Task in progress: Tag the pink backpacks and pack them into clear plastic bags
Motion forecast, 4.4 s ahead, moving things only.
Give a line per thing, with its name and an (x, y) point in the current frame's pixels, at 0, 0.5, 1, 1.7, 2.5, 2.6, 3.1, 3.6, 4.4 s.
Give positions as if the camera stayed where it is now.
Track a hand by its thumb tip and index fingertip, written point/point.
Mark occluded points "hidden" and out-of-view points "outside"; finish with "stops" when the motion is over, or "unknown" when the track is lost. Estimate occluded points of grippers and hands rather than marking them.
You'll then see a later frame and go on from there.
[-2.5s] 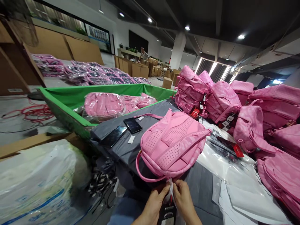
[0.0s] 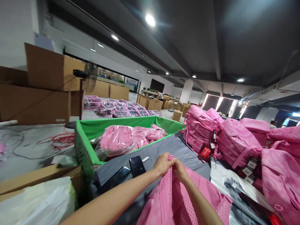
pink backpack: (184, 201) (190, 222) (189, 221) (185, 215) (190, 224) (188, 223) (187, 222) (179, 211) outside
left hand: (174, 159)/(170, 162) (185, 162)/(182, 166) (191, 175)/(188, 168) (217, 213)/(215, 218) (231, 210)/(232, 208) (215, 220)/outside unknown

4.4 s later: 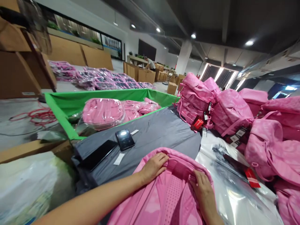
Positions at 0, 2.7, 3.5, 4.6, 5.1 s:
pink backpack: (166, 195) (168, 186) (170, 203) (168, 189) (168, 183)
left hand: (165, 167)/(170, 161) (185, 162)/(188, 153) unknown
right hand: (191, 178)/(191, 171) (168, 184)/(166, 170) (163, 213)/(160, 202) (183, 182)/(182, 170) (222, 173)/(221, 175)

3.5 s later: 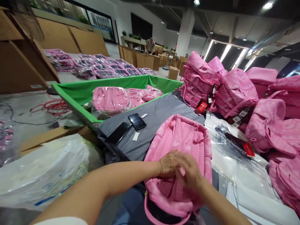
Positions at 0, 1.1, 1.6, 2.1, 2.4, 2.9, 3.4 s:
pink backpack: (180, 162) (177, 157) (177, 153) stops
clear plastic bag: (232, 153) (232, 153) (232, 153) (230, 148) (233, 142) (202, 145) (210, 151)
right hand: (177, 167)/(173, 161) (189, 152)/(188, 144) (223, 146)/(221, 148) (226, 138)/(225, 143) (235, 123)/(233, 129) (186, 157)/(183, 152) (195, 160)/(194, 158)

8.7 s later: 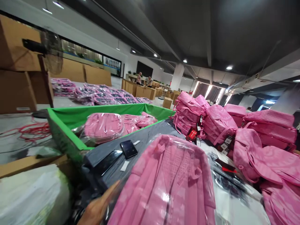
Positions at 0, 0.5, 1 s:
pink backpack: (166, 187) (170, 184) (174, 181)
clear plastic bag: (166, 187) (170, 188) (174, 188)

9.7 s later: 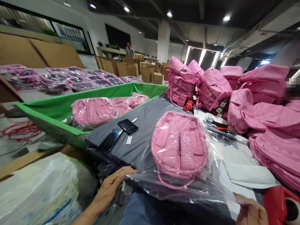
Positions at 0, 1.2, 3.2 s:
clear plastic bag: (179, 157) (180, 155) (180, 151)
left hand: (125, 173)/(133, 173) (170, 168)/(166, 169) (172, 167)/(166, 170)
right hand: (250, 200)/(244, 201) (239, 187)/(234, 188) unknown

